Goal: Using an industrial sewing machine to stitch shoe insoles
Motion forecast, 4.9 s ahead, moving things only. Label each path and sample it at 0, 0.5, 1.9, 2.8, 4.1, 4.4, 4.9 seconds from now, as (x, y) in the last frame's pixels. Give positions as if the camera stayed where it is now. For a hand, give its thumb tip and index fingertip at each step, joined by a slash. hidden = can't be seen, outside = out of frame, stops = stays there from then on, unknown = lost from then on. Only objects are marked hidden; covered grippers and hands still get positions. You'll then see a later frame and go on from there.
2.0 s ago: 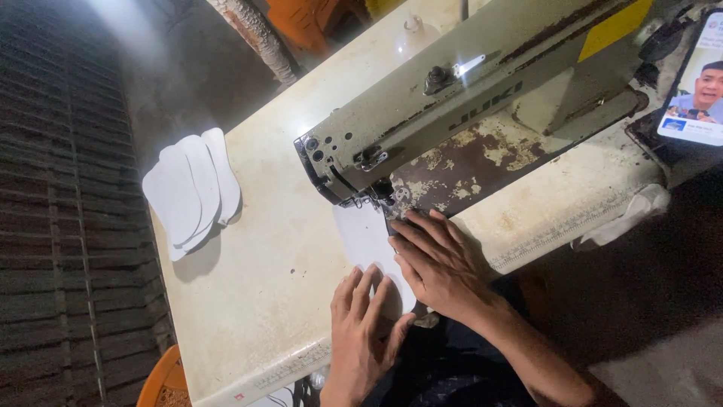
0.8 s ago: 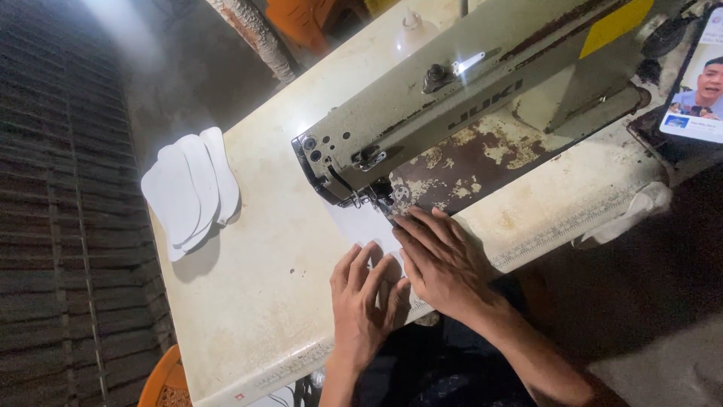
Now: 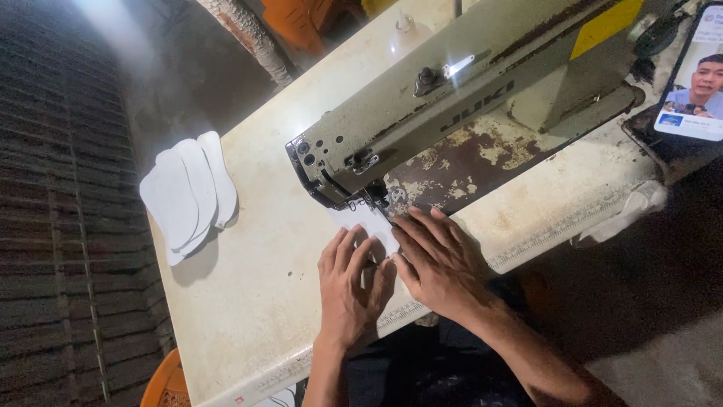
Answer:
white shoe insole: (361, 224) (365, 219) (320, 190) (341, 258) (396, 304) (396, 293) (396, 277)
left hand: (389, 264)/(374, 240) (379, 251)/(362, 222) (364, 236)/(344, 210) (393, 282)/(368, 253) (395, 374)/(392, 314) (389, 298)/(386, 262) (396, 281)/(387, 245)
right hand: (395, 256)/(392, 229) (394, 256)/(390, 232) (393, 256)/(390, 234) (392, 258)/(393, 233) (398, 274)/(381, 257) (394, 301)/(388, 249) (400, 284)/(393, 243)

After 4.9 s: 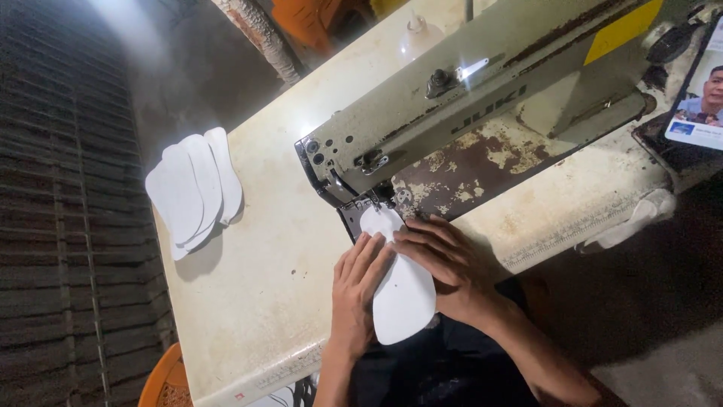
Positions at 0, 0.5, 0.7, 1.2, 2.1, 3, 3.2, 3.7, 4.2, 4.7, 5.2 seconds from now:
white shoe insole: (398, 276) (398, 267) (396, 265) (390, 253) (378, 230) (355, 200) (352, 196) (347, 185) (324, 166) stops
left hand: (397, 281)/(389, 244) (370, 275)/(377, 250) (366, 274)/(367, 252) (362, 273)/(367, 256) (384, 274)/(382, 257) (375, 269)/(367, 256) (373, 263)/(365, 252) (366, 257)/(358, 243) outside (283, 405)/outside outside
right hand: (401, 283)/(395, 242) (401, 282)/(402, 246) (408, 283)/(400, 243) (421, 262)/(400, 245) (417, 250)/(398, 237) (393, 250)/(389, 242) (393, 253)/(385, 239) stops

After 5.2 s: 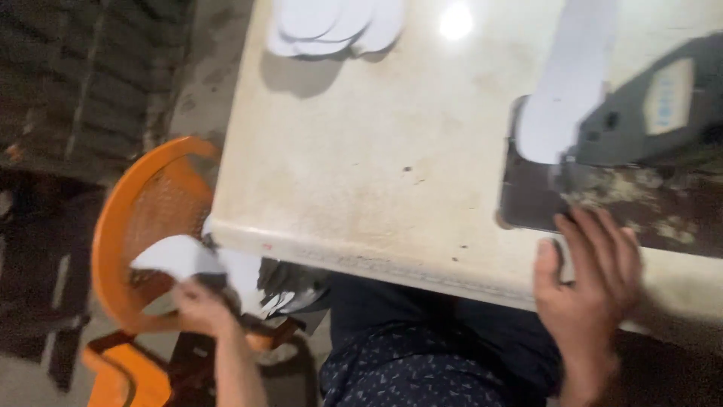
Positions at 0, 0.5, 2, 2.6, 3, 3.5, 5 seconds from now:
white shoe insole: (565, 70) (565, 70) (565, 70) (550, 56) outside outside outside
white shoe insole: (181, 258) (411, 203) (545, 263) (549, 244) (544, 227) (546, 211) (557, 161)
left hand: (186, 285)/(194, 286) (394, 285)/(397, 271) (504, 259)/(547, 227) (517, 120)/(531, 88) (329, 33)/outside (386, 169)/(392, 145) (387, 177)/(400, 157)
right hand: (550, 238)/(558, 220) (543, 250)/(576, 221) (557, 278)/(559, 254) (558, 278)/(550, 254) (541, 275)/(550, 252) (577, 264)/(551, 242) (533, 253)/(550, 236)

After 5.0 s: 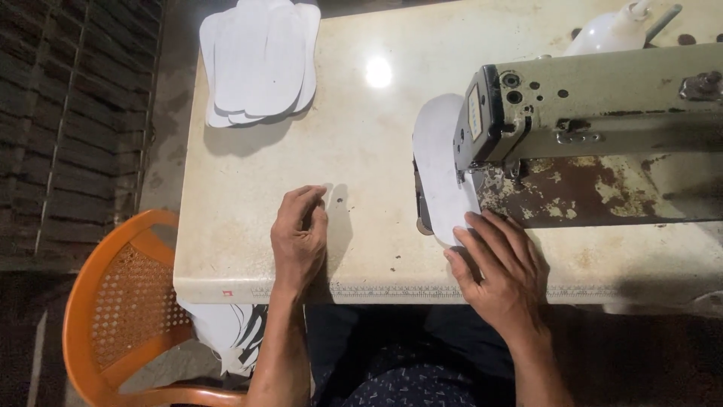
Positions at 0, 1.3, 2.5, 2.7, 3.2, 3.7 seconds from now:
white shoe insole: (445, 170) (439, 138) (419, 209) (449, 217) (459, 216) (457, 207)
left hand: (318, 208)/(325, 190) (401, 173)/(408, 157) (433, 245)/(420, 221) (460, 281)/(457, 246) (468, 305)/(474, 270) (287, 290)/(297, 277)
right hand: (447, 248)/(455, 231) (433, 251)/(456, 213) (448, 249)/(464, 218) (463, 248)/(474, 221) (470, 249)/(471, 228) (439, 261)/(455, 232)

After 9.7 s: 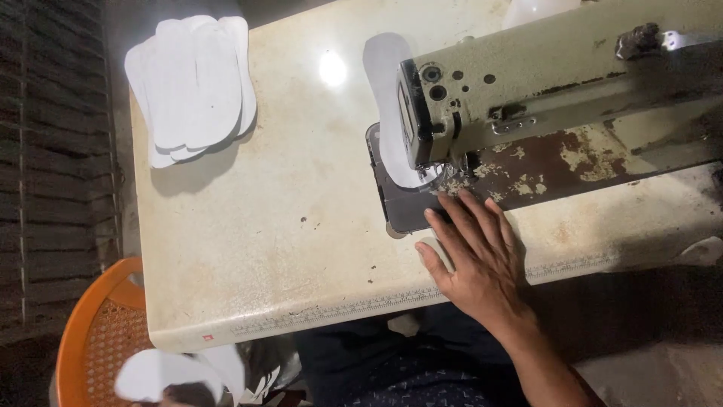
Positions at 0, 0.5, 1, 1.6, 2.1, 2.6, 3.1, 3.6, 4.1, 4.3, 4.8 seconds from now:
white shoe insole: (391, 111) (391, 111) (391, 111) (391, 111) (407, 53) (300, 60) (186, 85) stops
white shoe insole: (286, 340) (365, 313) (428, 290) (433, 264) (428, 254) (426, 244) (421, 237) (418, 226) (417, 221) (416, 217) (415, 207)
right hand: (419, 244)/(428, 213) (417, 258)/(423, 222) (452, 247)/(432, 232) (445, 262)/(438, 232) (432, 276)/(432, 225) (422, 288)/(426, 243) (422, 279)/(425, 235) (446, 266)/(426, 241) (448, 261)/(429, 235) (441, 266)/(427, 233) (421, 278)/(425, 235)

